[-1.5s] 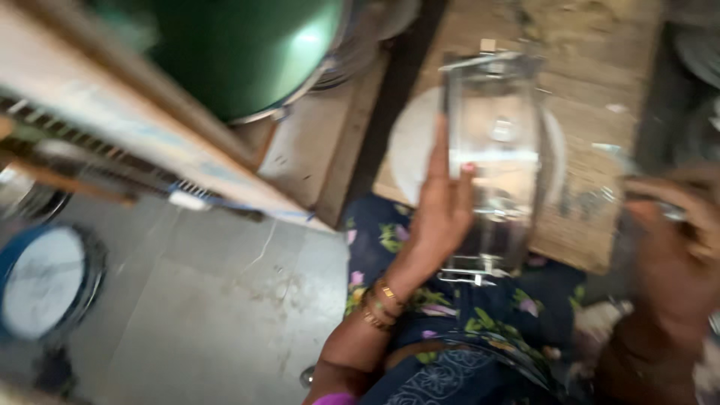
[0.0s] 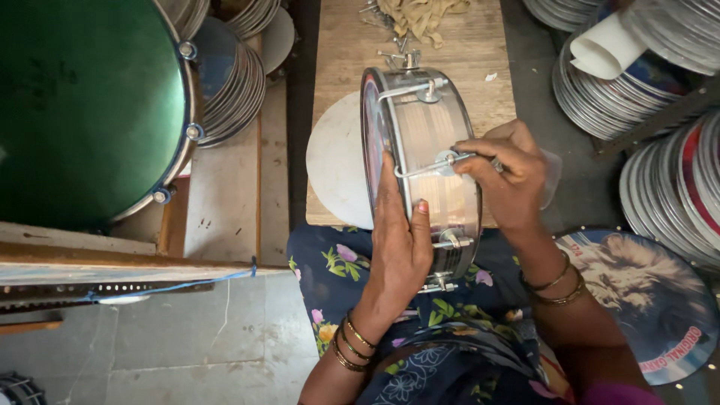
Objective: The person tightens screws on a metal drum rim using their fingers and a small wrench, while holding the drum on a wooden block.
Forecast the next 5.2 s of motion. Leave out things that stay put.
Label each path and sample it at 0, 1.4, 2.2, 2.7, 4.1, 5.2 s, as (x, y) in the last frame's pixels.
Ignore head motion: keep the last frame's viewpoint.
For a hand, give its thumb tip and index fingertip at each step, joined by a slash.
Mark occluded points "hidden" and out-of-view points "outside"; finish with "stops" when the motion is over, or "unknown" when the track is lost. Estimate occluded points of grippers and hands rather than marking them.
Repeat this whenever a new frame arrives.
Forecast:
left hand: (421, 203)/(383, 157) (414, 213)/(380, 165) (413, 212)/(381, 163) (409, 209)/(376, 161) (405, 212)/(371, 165) (411, 215)/(378, 165)
right hand: (461, 161)/(463, 145) (477, 142)/(492, 93) (462, 144)/(501, 83) (463, 172)/(461, 158) (445, 180)/(450, 164) (456, 180)/(460, 164)

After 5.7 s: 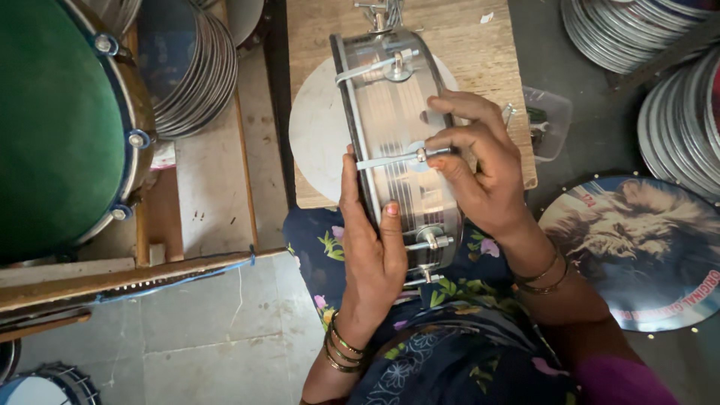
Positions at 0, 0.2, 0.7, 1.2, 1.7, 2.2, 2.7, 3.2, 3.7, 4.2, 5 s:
steel drum with metal rim: (398, 155) (397, 159) (398, 168) (391, 178) (396, 160) (392, 153) (388, 160) (365, 153) (330, 182) (343, 176) (346, 141)
metal hook bolt with nut: (401, 159) (400, 159) (397, 166) (408, 170) (392, 147) (381, 139) (371, 148) (352, 177) (299, 240) (335, 294) (382, 268)
left hand: (387, 206)/(344, 158) (387, 206)/(344, 158) (391, 211)/(349, 164) (393, 219)/(347, 173) (380, 197)/(334, 151) (373, 189)/(324, 145) (353, 179)/(314, 139) (306, 135)/(266, 88) (277, 183)/(259, 152) (304, 247)/(278, 210) (315, 225)/(291, 198)
right hand: (429, 157)/(432, 143) (427, 154)/(429, 142) (428, 156)/(430, 151) (425, 164)/(432, 155) (425, 154)/(422, 137) (426, 231)/(428, 215) (419, 227)/(421, 219) (442, 195)/(437, 177) (417, 184)/(399, 192) (418, 156)/(398, 164) (426, 144)/(416, 142)

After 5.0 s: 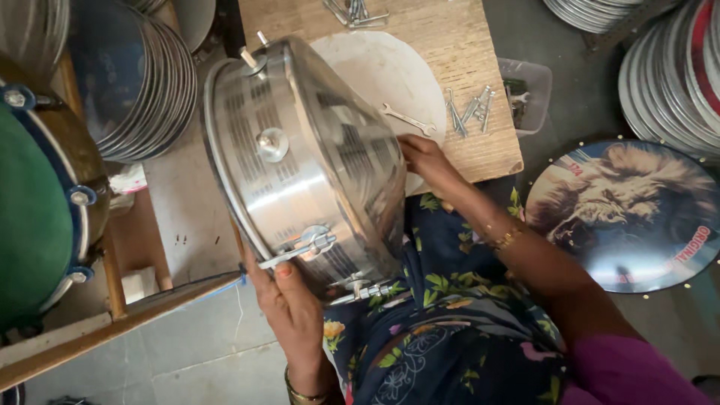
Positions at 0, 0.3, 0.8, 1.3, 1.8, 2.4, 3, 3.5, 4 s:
steel drum with metal rim: (304, 166) (309, 163) (324, 166) (345, 180) (345, 190) (338, 195) (342, 196) (339, 200) (338, 201)
metal hook bolt with nut: (358, 295) (365, 290) (367, 288) (378, 298) (379, 306) (376, 306) (380, 309) (376, 311) (377, 315)
metal hook bolt with nut: hidden hidden (472, 112) (462, 102) (364, 141) (361, 132) (349, 140) (336, 150) (324, 156)
left hand: (281, 262)/(255, 233) (290, 251)/(237, 225) (307, 242)/(256, 213) (333, 247)/(284, 208) (339, 254)/(295, 214) (335, 256)/(290, 218) (341, 256)/(296, 218) (337, 258)/(290, 220) (338, 260)/(290, 221)
right hand: (400, 143)/(390, 141) (473, 146)/(472, 139) (467, 130)/(470, 125) (483, 97)/(487, 77) (366, 140)/(374, 116) (379, 124)/(377, 99) (380, 146)/(382, 127) (372, 137)/(364, 127) (361, 146)/(361, 141)

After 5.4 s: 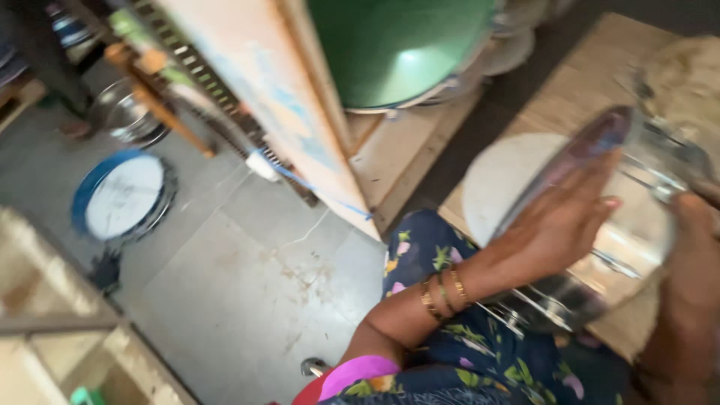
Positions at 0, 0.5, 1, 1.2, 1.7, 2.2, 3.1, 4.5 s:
steel drum with metal rim: (602, 219) (563, 273) (600, 233) (594, 212) (618, 201) (626, 203) stops
metal hook bolt with nut: (540, 306) (514, 303) (545, 294) (529, 286) (536, 271) (546, 272) (560, 273) (548, 274)
metal hook bolt with nut: (650, 178) (645, 173) (639, 168) (636, 166) (666, 156) (663, 146) (679, 145) (650, 151)
left hand: (616, 202)/(609, 150) (601, 172)/(590, 160) (613, 174)/(620, 164) (611, 148)/(603, 138) (636, 134)/(628, 124) (648, 159)/(640, 104) (632, 147)/(658, 94) (629, 151)/(614, 121)

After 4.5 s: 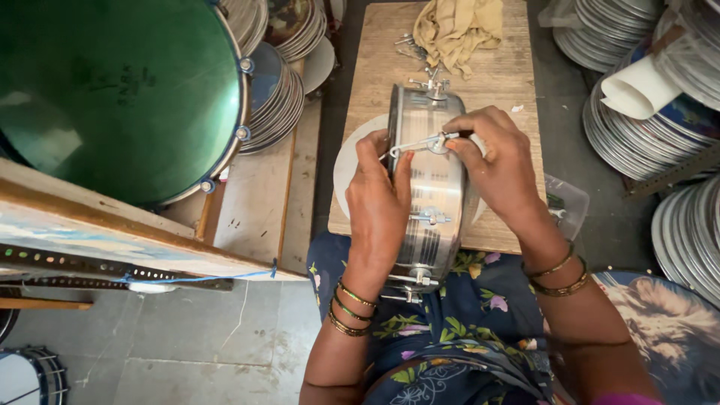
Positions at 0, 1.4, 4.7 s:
steel drum with metal rim: (428, 189) (440, 190) (423, 207)
metal hook bolt with nut: (422, 144) (438, 151) hidden
left hand: (407, 152)/(384, 136) (410, 174)/(395, 130) (432, 173)/(406, 136)
right hand: (452, 144)/(451, 129) (465, 163)/(481, 142) unknown

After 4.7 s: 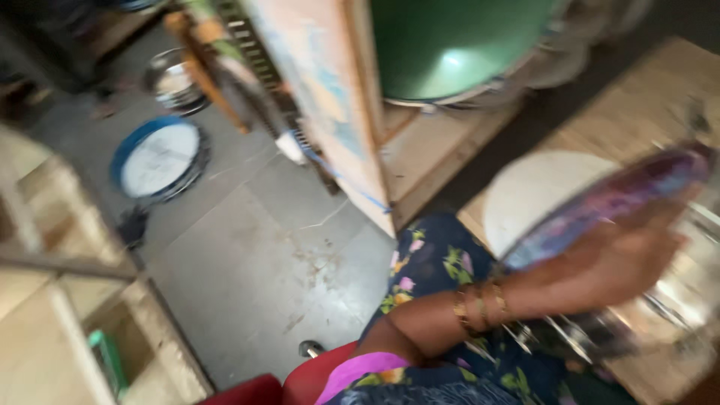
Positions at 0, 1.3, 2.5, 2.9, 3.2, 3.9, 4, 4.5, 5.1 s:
steel drum with metal rim: (630, 259) (679, 224) (661, 218) (670, 230) (673, 227) (683, 225) (680, 226) (676, 226) (658, 234)
metal hook bolt with nut: hidden (584, 291) (585, 292) (583, 308) (591, 309) (602, 308) (599, 308) (603, 311) (573, 314)
metal hook bolt with nut: hidden (710, 192) (704, 168) (693, 214) (689, 216) (696, 215) (693, 214) (683, 216) (661, 219)
left hand: (676, 236)/(683, 182) (676, 194)/(689, 141) (670, 188)/(666, 134) (652, 228)/(643, 167) (649, 233)/(651, 173) (646, 229)/(654, 170) (640, 228)/(649, 171) (640, 231)/(646, 172) (617, 233)/(632, 176)

